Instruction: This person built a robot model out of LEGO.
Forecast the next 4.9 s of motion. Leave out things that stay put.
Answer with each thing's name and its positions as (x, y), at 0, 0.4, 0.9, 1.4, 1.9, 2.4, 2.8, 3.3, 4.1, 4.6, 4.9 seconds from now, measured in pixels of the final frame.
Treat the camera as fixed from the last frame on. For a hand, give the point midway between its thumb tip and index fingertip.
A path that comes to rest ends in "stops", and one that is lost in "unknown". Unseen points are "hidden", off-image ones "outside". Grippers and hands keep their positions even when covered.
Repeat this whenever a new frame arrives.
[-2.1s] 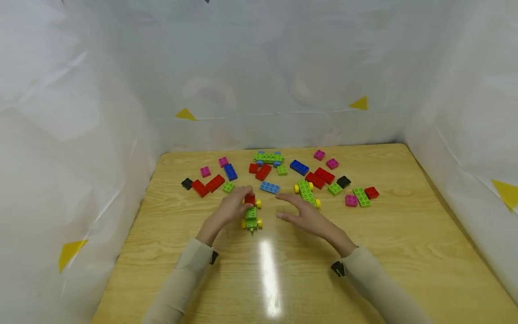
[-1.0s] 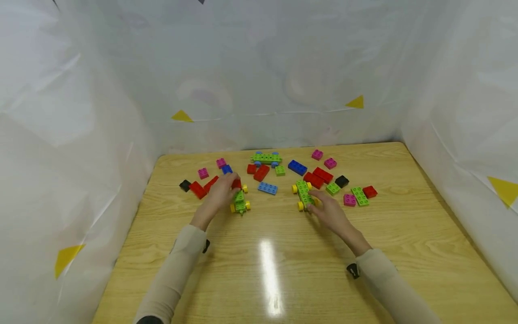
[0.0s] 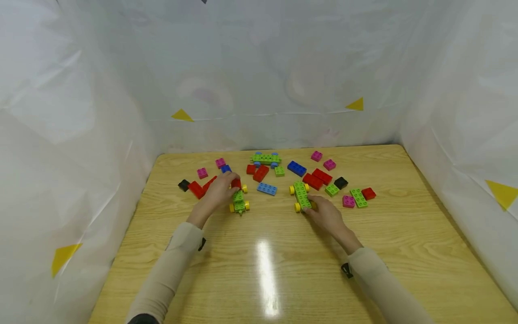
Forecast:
green LEGO car base with yellow wheels: (302, 196) (301, 196) (300, 197) (298, 198) (297, 199) (295, 201) (294, 202) (293, 205) (292, 208) stops
left hand: (243, 184) (251, 181) (283, 193) (297, 197) (297, 200) (295, 202) (294, 203) (293, 206) (293, 208) stops
right hand: (309, 202) (308, 202) (307, 203) (305, 205) (304, 206) (302, 209) (300, 210) (299, 213) (298, 216) (327, 203) (348, 200)

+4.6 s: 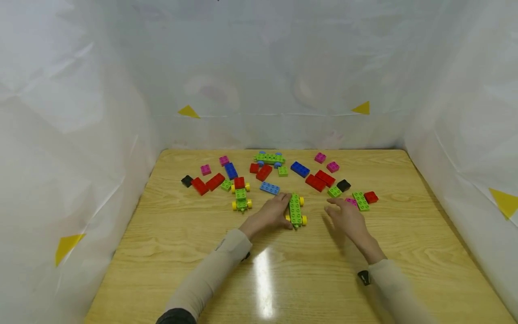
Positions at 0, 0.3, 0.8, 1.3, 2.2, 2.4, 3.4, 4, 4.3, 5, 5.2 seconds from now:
pink square LEGO brick: (351, 202) (350, 204) (347, 206) (327, 204) (299, 205) (298, 205) stops
right hand: (329, 204) (351, 203) (351, 206) (331, 205) (302, 206) (301, 205) stops

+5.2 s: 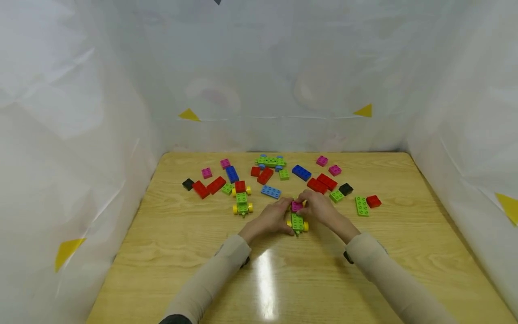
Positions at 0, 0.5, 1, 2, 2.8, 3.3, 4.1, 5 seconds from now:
long lime green LEGO brick: (362, 206) (362, 206) (361, 206) (359, 207) (355, 212) (349, 211) (310, 214) (298, 211)
right hand: (298, 208) (298, 204) (344, 194) (358, 209) (356, 213) (351, 212) (311, 217) (301, 213)

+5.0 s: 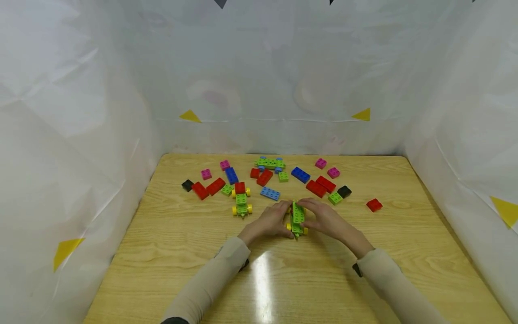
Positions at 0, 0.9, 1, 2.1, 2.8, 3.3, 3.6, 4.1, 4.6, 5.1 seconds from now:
right hand: (301, 215) (300, 216) (301, 216) (300, 215) (301, 214) (312, 206) (349, 194) (374, 194) (370, 202) (371, 208)

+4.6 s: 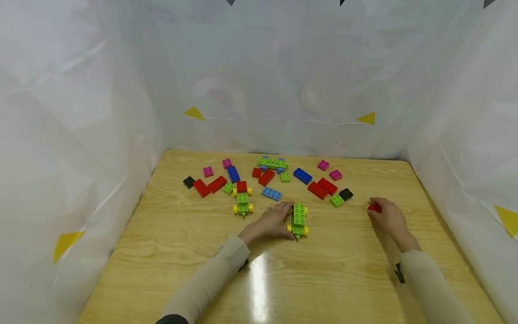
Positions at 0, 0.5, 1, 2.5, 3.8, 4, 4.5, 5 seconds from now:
red square LEGO brick: (375, 208) (373, 211) (364, 204) (302, 206) stops
right hand: (372, 205) (373, 211) (365, 203) (302, 207) stops

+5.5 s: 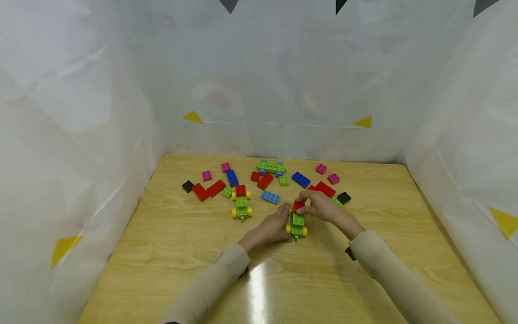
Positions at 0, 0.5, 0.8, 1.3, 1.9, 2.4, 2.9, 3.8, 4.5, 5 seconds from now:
green LEGO car base with yellow wheels: (297, 226) (297, 217) (298, 210) (298, 205) stops
long lime green LEGO brick: (298, 219) (299, 211) (299, 205) (299, 199) stops
red square LEGO brick: (299, 207) (299, 199) (299, 194) (299, 189) stops
long light blue LEGO brick: (270, 197) (270, 197) (270, 197) (270, 197) (275, 199) (277, 216) (276, 224) (275, 226) stops
left hand: (294, 220) (286, 223) (286, 227) (284, 216) (275, 201) (275, 215) (274, 226) (273, 227) stops
right hand: (299, 208) (299, 201) (299, 194) (299, 188) (299, 188) (299, 188) (301, 185) (325, 189) (335, 193) (326, 194)

